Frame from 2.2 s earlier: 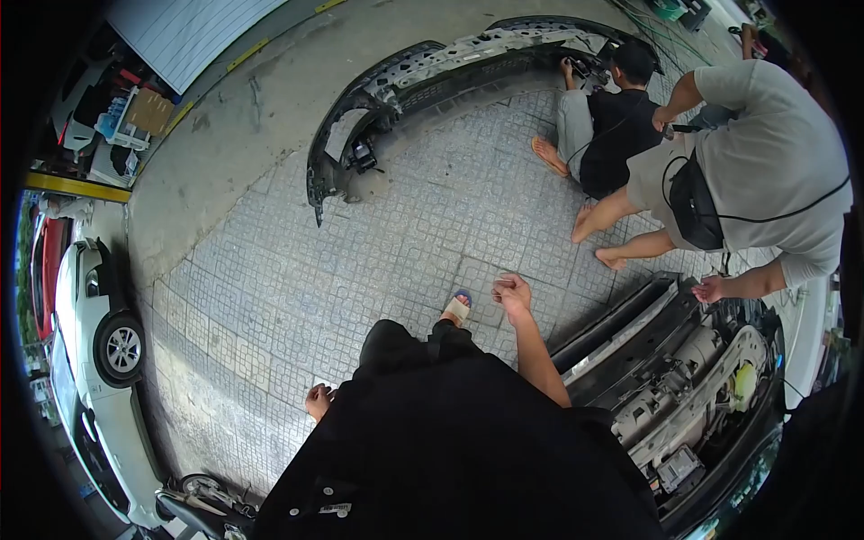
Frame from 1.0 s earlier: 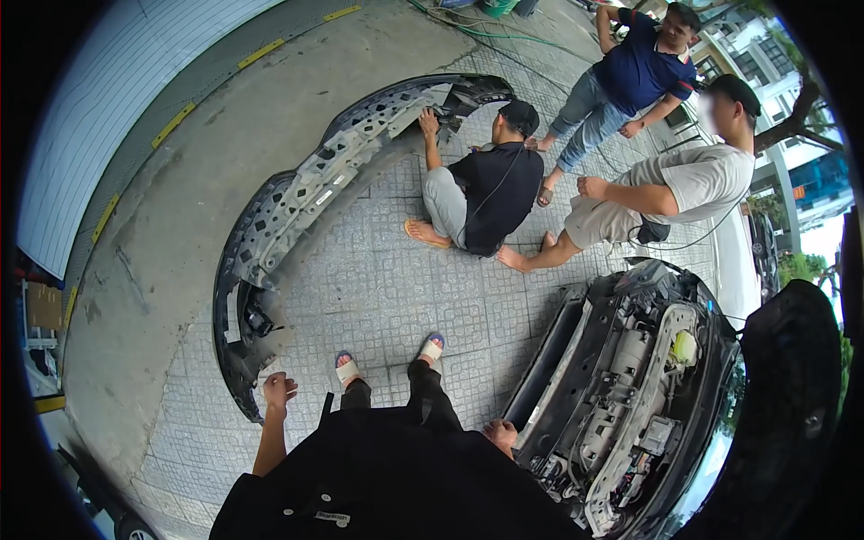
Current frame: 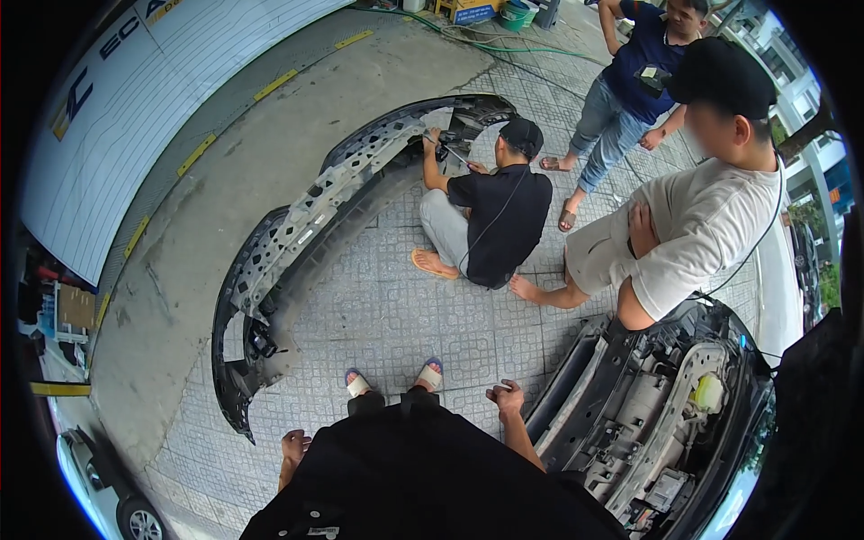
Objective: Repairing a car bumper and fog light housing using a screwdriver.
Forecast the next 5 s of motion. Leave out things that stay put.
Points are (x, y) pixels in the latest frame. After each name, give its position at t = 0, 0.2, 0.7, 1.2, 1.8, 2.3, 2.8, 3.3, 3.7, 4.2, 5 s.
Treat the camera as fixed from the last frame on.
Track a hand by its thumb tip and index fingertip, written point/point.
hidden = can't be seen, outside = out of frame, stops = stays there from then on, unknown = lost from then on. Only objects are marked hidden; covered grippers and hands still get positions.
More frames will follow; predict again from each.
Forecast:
left hand: (302, 431)/(303, 430) (299, 427)/(299, 427) (292, 420)/(295, 421) (309, 424)/(315, 425) (302, 437)/(306, 438) (305, 419)/(311, 420) (315, 460)/(318, 459) (301, 433)/(306, 431) (303, 432)/(309, 432) (305, 439)/(309, 439) (287, 422)/(290, 421)
right hand: (495, 389)/(500, 383) (485, 415)/(485, 422) (486, 383)/(487, 383) (437, 339)/(439, 336) (486, 383)/(487, 382) (396, 357)/(396, 357) (475, 361)/(474, 357) (484, 405)/(487, 402) (487, 402)/(493, 398) (483, 389)/(487, 390) (483, 393)/(484, 393)

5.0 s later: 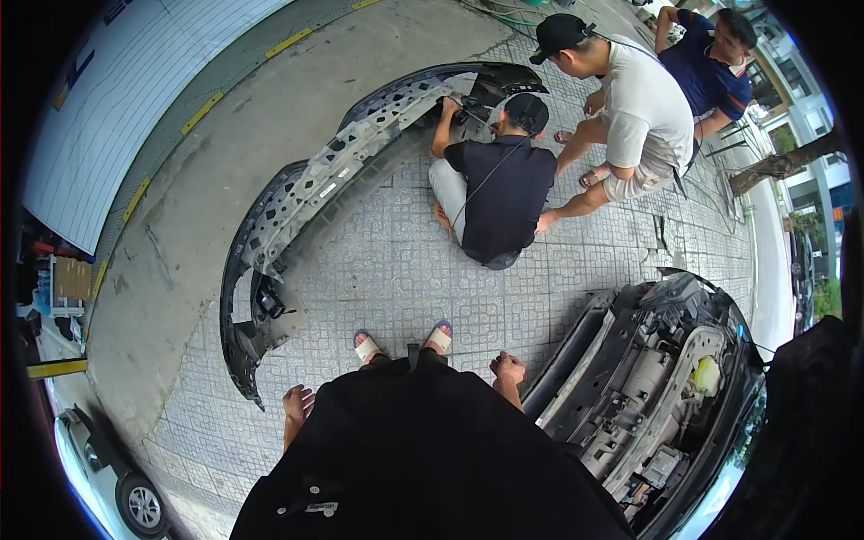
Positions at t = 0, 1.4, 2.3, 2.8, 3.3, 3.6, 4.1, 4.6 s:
left hand: (299, 386)/(302, 385) (321, 382)/(316, 378) (332, 317)/(335, 319) (336, 357)/(338, 358) (380, 355)/(380, 357) (393, 366)/(395, 367) (384, 366)/(385, 367) (380, 359)/(382, 361)
right hand: (501, 355)/(502, 355) (517, 364)/(515, 368) (511, 400)/(511, 399) (520, 395)/(521, 395) (564, 294)/(562, 296) (573, 280)/(571, 282) (555, 300)/(553, 303) (559, 290)/(557, 293)

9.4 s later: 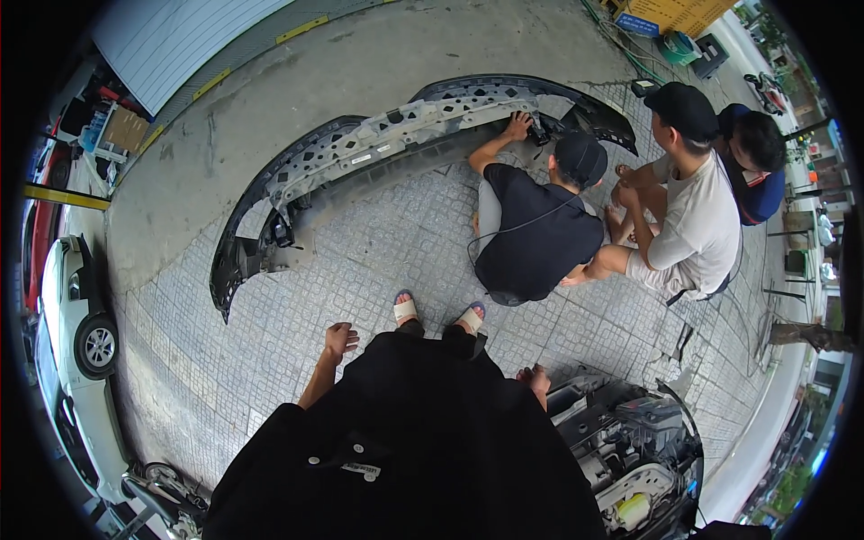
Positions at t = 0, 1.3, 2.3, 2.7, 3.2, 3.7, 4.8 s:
right hand: (538, 364)/(532, 366) (527, 368)/(528, 366) (533, 355)/(529, 355) (535, 348)/(531, 347) (535, 347)/(531, 346) (531, 353)/(528, 352) (548, 365)/(549, 364)

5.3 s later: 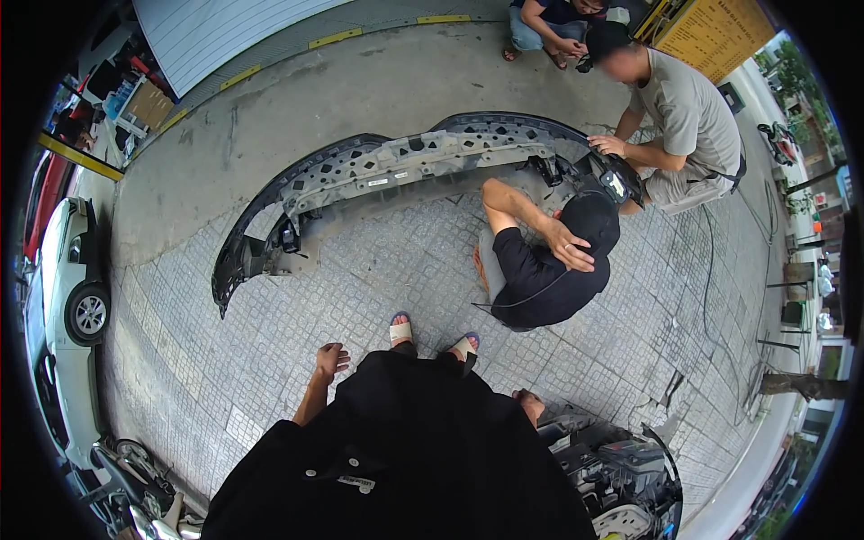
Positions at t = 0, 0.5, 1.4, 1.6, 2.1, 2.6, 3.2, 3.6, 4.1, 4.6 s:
right hand: (522, 391)/(524, 391) (521, 388)/(525, 385) (529, 403)/(534, 401) (527, 384)/(527, 386) (523, 388)/(531, 390) (526, 387)/(530, 387) (529, 380)/(527, 382) (527, 385)/(530, 384) (534, 379)/(534, 380) (536, 381)/(533, 382)

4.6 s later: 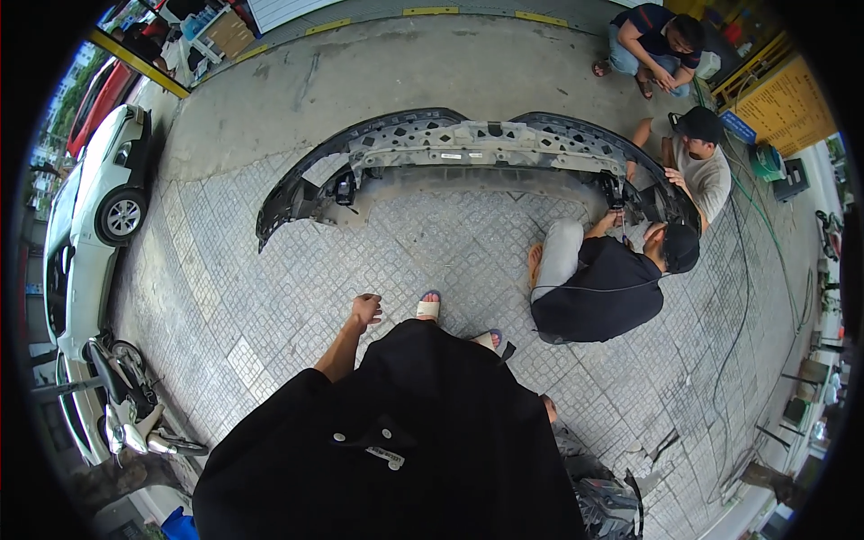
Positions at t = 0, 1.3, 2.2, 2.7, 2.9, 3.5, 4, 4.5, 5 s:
left hand: (378, 297)/(379, 299) (381, 308)/(380, 308) (393, 306)/(396, 309) (408, 339)/(413, 346) (417, 339)/(420, 346) (420, 341)/(426, 349) (431, 347)/(436, 366) (408, 335)/(416, 348) (396, 339)/(402, 346)
right hand: (547, 395)/(544, 396) (552, 402)/(552, 402) (523, 355)/(510, 358) (464, 368)/(460, 375) (470, 359)/(467, 372) (491, 368)/(489, 370) (491, 370)/(478, 386) (496, 345)/(495, 342) (464, 350)/(455, 366)

